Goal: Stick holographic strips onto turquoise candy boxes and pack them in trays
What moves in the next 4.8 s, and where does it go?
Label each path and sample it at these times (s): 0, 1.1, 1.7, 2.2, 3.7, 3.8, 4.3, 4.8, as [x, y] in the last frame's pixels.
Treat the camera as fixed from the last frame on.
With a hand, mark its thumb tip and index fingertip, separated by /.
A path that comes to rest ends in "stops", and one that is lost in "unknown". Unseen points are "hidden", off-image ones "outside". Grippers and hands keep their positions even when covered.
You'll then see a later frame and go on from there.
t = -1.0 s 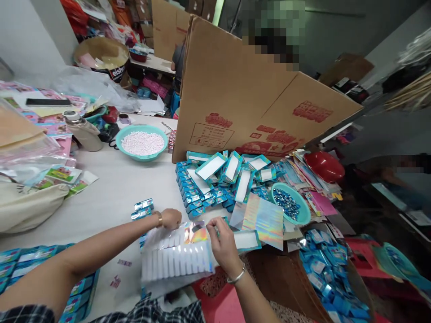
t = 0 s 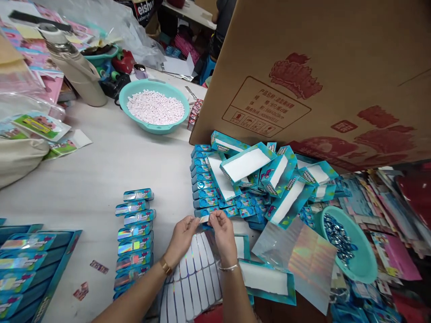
sheet of holographic sticker strips: [192, 283] [196, 280] outside outside [190, 288] [189, 287] [191, 286] [190, 291]
left hand: [199, 217]/[199, 226] [201, 221]/[201, 237] [215, 288]/[220, 288] [213, 270]/[212, 278] [205, 222]/[204, 228] [206, 222]/[204, 227] [206, 222]/[202, 232] [205, 223]/[201, 231]
right hand: [211, 214]/[210, 218] [226, 218]/[225, 211] [222, 274]/[214, 269] [222, 277]/[212, 269] [217, 220]/[216, 224] stops

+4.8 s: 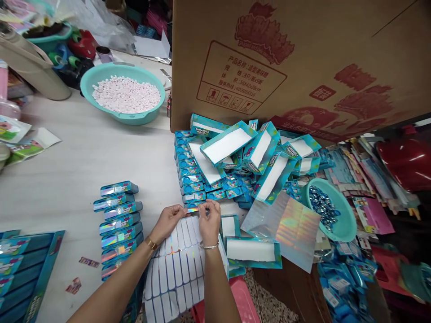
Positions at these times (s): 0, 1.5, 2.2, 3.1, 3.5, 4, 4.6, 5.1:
sheet of holographic sticker strips: [175, 272] outside [163, 315] [165, 257] [166, 242] [170, 239] [170, 249] outside
holographic strip: hidden hidden hidden [182, 195] [181, 179] [184, 179] [188, 203] [188, 203]
left hand: [188, 208]/[186, 217] [184, 287]/[198, 269] [185, 252]/[188, 234] [178, 192]/[174, 204] [179, 178]/[176, 187] [182, 178]/[178, 187] [178, 189]/[175, 205] [169, 298]/[198, 270]
right hand: [203, 204]/[201, 208] [199, 265]/[196, 261] [204, 254]/[199, 258] [191, 187]/[192, 192] [192, 177]/[190, 180] [192, 176]/[190, 174] [198, 183]/[194, 177] [195, 279]/[194, 266]

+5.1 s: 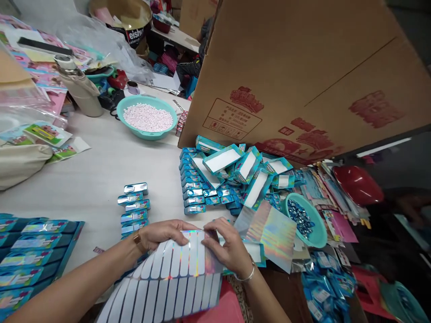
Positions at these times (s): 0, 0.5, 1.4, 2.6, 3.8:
sheet of holographic sticker strips: [168, 280] [162, 278] [164, 265] [170, 244] outside
holographic strip: hidden hidden [201, 220] [194, 190] hidden
left hand: [189, 245]/[205, 237] [189, 248]/[210, 239] [185, 242]/[194, 218] [190, 190]/[188, 199] outside
right hand: [204, 238]/[203, 231] [212, 244]/[207, 236] [212, 213]/[211, 219] [199, 190]/[199, 186] outside

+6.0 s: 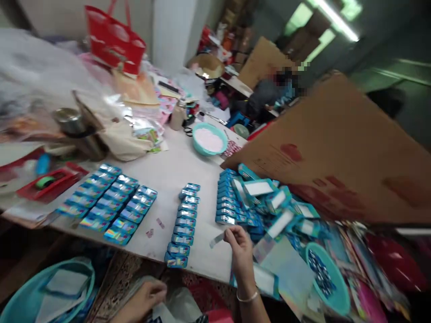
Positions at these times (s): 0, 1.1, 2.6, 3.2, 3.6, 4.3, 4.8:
holographic strip: [218, 240] [231, 192] hidden hidden hidden hidden hidden
turquoise tray with white inside: [258, 188] [258, 188] [262, 185] [207, 232] [206, 235] stops
bunch of four turquoise candy boxes: [179, 250] [179, 250] [179, 250] [179, 250] [179, 250] [182, 264] [207, 246]
left hand: [172, 284]/[174, 280] [228, 189]/[226, 194] [261, 193]/[259, 175] [215, 254]/[202, 241] [178, 254]/[167, 237] [179, 242]/[180, 231] [205, 230]/[205, 221]
right hand: [228, 230]/[229, 232] [240, 192]/[237, 193] [245, 227]/[239, 228] [217, 246]/[215, 242] [211, 251]/[209, 237] [202, 245]/[201, 234] [225, 231]/[222, 222]

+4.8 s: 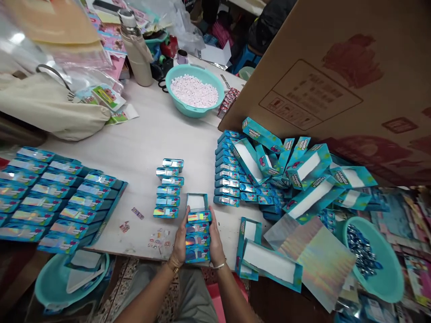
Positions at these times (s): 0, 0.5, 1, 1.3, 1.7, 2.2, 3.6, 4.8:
turquoise tray with white inside: [197, 218] [197, 218] [197, 218] [197, 218] [197, 218] [197, 218] [197, 218] [196, 243]
bunch of four turquoise candy boxes: [197, 236] [190, 236] [191, 233] [194, 239] [195, 249] [193, 257] stops
pair of turquoise candy boxes: [166, 206] [166, 206] [166, 206] [166, 206] [166, 206] [167, 212] [198, 219] [196, 218]
left hand: [184, 223]/[189, 208] [180, 222]/[185, 210] [182, 222]/[184, 209] [178, 220]/[186, 209] [178, 224]/[188, 213] [160, 226]/[153, 203] [189, 214]/[191, 203] [188, 210]/[189, 199]
right hand: [213, 222]/[213, 207] [204, 221]/[205, 206] [193, 227]/[196, 209] [188, 216]/[190, 213] [190, 218]/[191, 224] [165, 228]/[162, 208] [203, 232]/[192, 208] [204, 205]/[203, 198]

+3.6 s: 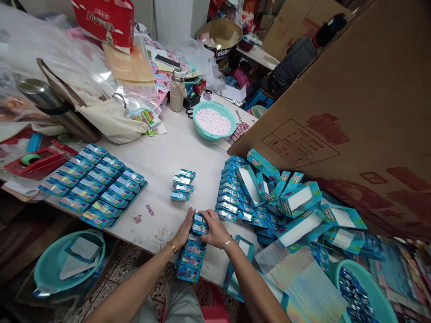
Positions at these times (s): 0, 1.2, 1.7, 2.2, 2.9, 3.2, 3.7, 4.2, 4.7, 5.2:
turquoise tray with white inside: [194, 246] [195, 246] [176, 247] [133, 216] stops
turquoise tray with white inside: [239, 266] [239, 266] [239, 266] [239, 266] [240, 254] [201, 240] [192, 241] stops
turquoise tray with white inside: [269, 289] [269, 289] [269, 289] [269, 289] [264, 274] [229, 258] [310, 287] [318, 281] [293, 259] [293, 259]
bunch of four turquoise candy boxes: [191, 259] [193, 257] [172, 257] [124, 222] stops
pair of turquoise candy boxes: [199, 224] [198, 223] [187, 223] [148, 194] stops
bunch of four turquoise candy boxes: [183, 185] [183, 185] [183, 185] [183, 185] [183, 185] [183, 185] [183, 185] [183, 185] [181, 183] [192, 245]
left hand: [194, 217]/[196, 209] [194, 214]/[195, 205] [178, 233]/[178, 223] [153, 219]/[148, 200] [222, 234]/[214, 230] [198, 226]/[196, 224] [188, 224]/[186, 216] [173, 186]/[169, 178] [169, 172]/[178, 169] [180, 232]/[184, 223]
right hand: [203, 234]/[198, 212] [207, 212]/[207, 206] unknown

